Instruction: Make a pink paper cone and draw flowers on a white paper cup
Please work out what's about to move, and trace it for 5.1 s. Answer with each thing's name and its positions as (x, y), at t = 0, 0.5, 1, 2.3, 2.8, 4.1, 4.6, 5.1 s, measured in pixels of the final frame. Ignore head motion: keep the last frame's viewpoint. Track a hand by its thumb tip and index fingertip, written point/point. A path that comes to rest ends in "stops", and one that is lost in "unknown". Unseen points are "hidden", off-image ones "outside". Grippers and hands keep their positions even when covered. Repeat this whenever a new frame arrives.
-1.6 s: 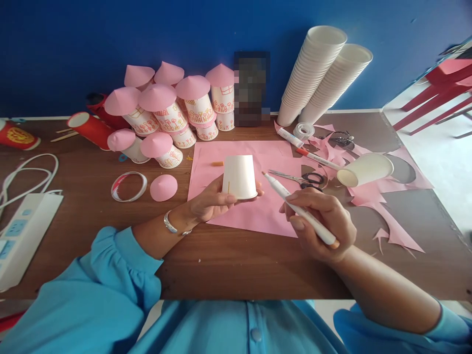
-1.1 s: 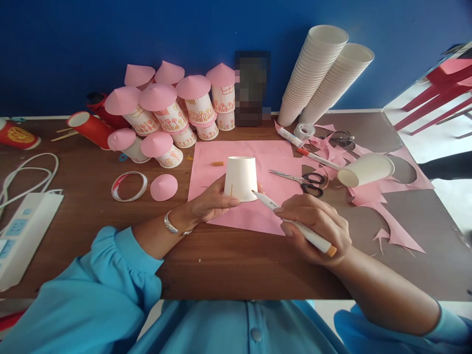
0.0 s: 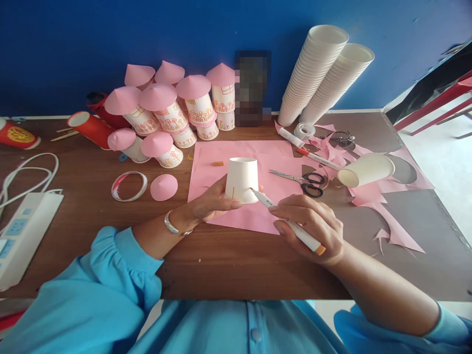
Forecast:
white marker with orange tip: (288, 221) (291, 227) (301, 215) (286, 179) (289, 175) (295, 229) (291, 227) (290, 226)
left hand: (243, 206)/(257, 179) (244, 206)/(257, 180) (242, 206)/(257, 182) (255, 206)/(255, 170) (253, 208)/(257, 179) stops
right hand: (276, 217)/(273, 216) (281, 219)/(272, 224) (287, 219)/(286, 198) (259, 205)/(265, 176) (259, 202)/(267, 172) (280, 217)/(273, 219) (277, 216)/(269, 215) (277, 217)/(267, 215)

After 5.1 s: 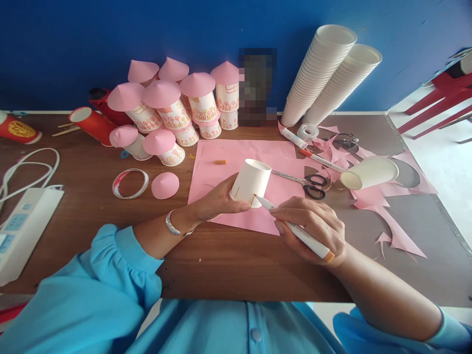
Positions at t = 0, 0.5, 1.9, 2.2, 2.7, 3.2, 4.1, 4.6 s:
white marker with orange tip: (294, 228) (295, 226) (308, 224) (307, 224) (307, 224) (305, 222) (283, 185) (304, 188)
left hand: (252, 209)/(258, 184) (254, 208)/(258, 185) (232, 200)/(256, 186) (231, 202)/(256, 189) (233, 202)/(257, 189) (232, 202)/(256, 190) (261, 218)/(261, 178) (246, 203)/(257, 181)
right hand: (280, 219)/(271, 216) (281, 214)/(274, 214) (289, 216)/(283, 216) (289, 217)/(283, 217) (290, 216)/(281, 216) (290, 214)/(281, 214) (261, 209)/(267, 182) (277, 206)/(289, 178)

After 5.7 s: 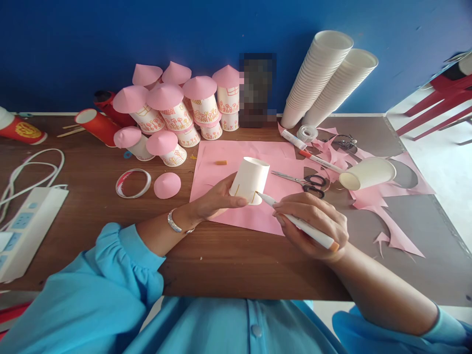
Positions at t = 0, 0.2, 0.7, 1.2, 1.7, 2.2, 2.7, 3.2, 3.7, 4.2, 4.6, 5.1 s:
white marker with orange tip: (297, 220) (296, 220) (296, 220) (296, 220) (306, 223) (293, 230) (287, 226) (288, 226) (287, 227) (278, 191) (285, 185) (295, 183)
left hand: (250, 203)/(260, 179) (251, 203)/(260, 181) (250, 204)/(261, 180) (251, 203)/(260, 179) (252, 209)/(259, 181) (267, 211)/(256, 180) (268, 211)/(256, 180) (270, 213)/(260, 184) (268, 211)/(257, 182) (266, 210)/(259, 176) (261, 216)/(259, 178) (249, 213)/(262, 186)
right hand: (280, 211)/(277, 210) (279, 211)/(274, 210) (280, 210)/(274, 207) (279, 209)/(276, 209) (286, 210)/(281, 209) (277, 216)/(270, 218) (272, 216)/(267, 215) (273, 215)/(268, 214) (272, 216)/(267, 217) (261, 210)/(266, 183) (269, 203)/(271, 182) (263, 208)/(286, 180)

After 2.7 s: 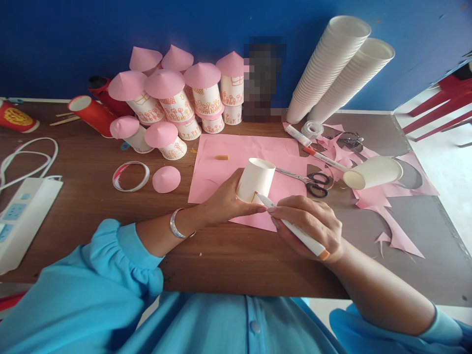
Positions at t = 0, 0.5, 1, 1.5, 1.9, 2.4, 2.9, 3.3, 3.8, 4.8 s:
white marker with orange tip: (292, 225) (293, 225) (292, 225) (283, 188) (290, 183) (301, 181) (309, 224) (297, 227) stops
left hand: (271, 209)/(259, 177) (273, 210)/(263, 181) (271, 209)/(260, 178) (269, 207)/(262, 173) (264, 214)/(262, 174) (253, 211)/(265, 183) (264, 206)/(255, 172) stops
right hand: (276, 214)/(271, 213) (276, 213)/(272, 212) (276, 214)/(271, 215) (264, 208)/(271, 179) (272, 200)/(277, 179) (266, 205)/(293, 177) (293, 218)/(284, 205) (284, 216)/(280, 216) (282, 214)/(276, 213) (280, 212)/(276, 213)

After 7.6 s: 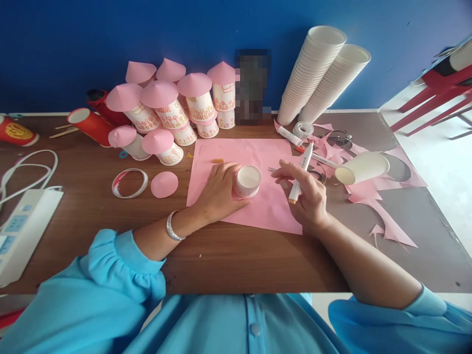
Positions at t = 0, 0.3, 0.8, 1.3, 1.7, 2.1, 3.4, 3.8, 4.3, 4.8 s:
white paper cup with orange marks: (247, 182) (248, 181) (258, 185) stops
white marker with orange tip: (302, 172) (300, 171) (304, 172) (305, 170) (305, 168) (306, 170) (294, 174) (287, 172) (286, 173) (284, 175)
small orange marker cap: (218, 161) (218, 161) (219, 160) (220, 159) (223, 156) (234, 158) (235, 161) (232, 166) (244, 162) (259, 168)
left hand: (247, 200)/(245, 170) (251, 204)/(244, 167) (244, 181)/(239, 153) (220, 161)/(222, 163) (223, 160)/(225, 158) (237, 163)/(234, 155) (240, 165)/(238, 160) (233, 167)/(235, 167) (248, 167)/(243, 161) (252, 169)/(251, 164)
right hand: (283, 182)/(280, 161) (283, 180)/(279, 159) (287, 179)/(283, 159) (295, 168)/(288, 160) (297, 165)/(289, 156) (308, 166)/(293, 157) (289, 175)/(280, 166) (279, 175)/(269, 167) (284, 177)/(274, 168) (279, 176)/(269, 167)

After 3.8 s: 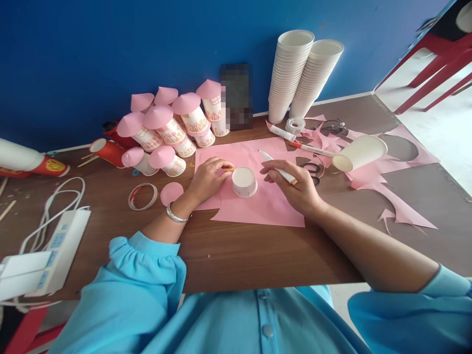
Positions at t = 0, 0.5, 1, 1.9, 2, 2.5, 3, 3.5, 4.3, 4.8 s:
white paper cup with orange marks: (245, 182) (245, 182) (245, 182) (245, 182) (245, 182) (240, 180) (236, 178) (241, 178) (244, 185) (244, 185)
white marker with orange tip: (278, 167) (275, 168) (274, 170) (282, 159) (283, 159) (274, 170) (281, 163) (286, 159) (274, 165) (277, 159)
small orange marker cap: (230, 169) (239, 164) (252, 168) (256, 156) (257, 155) (252, 159) (254, 166) (260, 164) (250, 159) (233, 157)
left hand: (231, 170)/(233, 170) (242, 168)/(238, 163) (245, 170)/(245, 165) (229, 174)/(231, 156) (236, 193)/(244, 165) (235, 182)/(243, 168) (234, 180)/(240, 169) (243, 185)/(244, 159) (224, 162)/(235, 153) (232, 157)/(234, 155)
right hand: (270, 172)/(261, 165) (272, 173)/(265, 165) (268, 172)/(260, 166) (283, 158)/(275, 155) (283, 157)/(276, 155) (267, 173)/(260, 165) (280, 159)/(272, 163) (289, 150)/(280, 158) (271, 167)/(266, 164) (280, 159)/(270, 157)

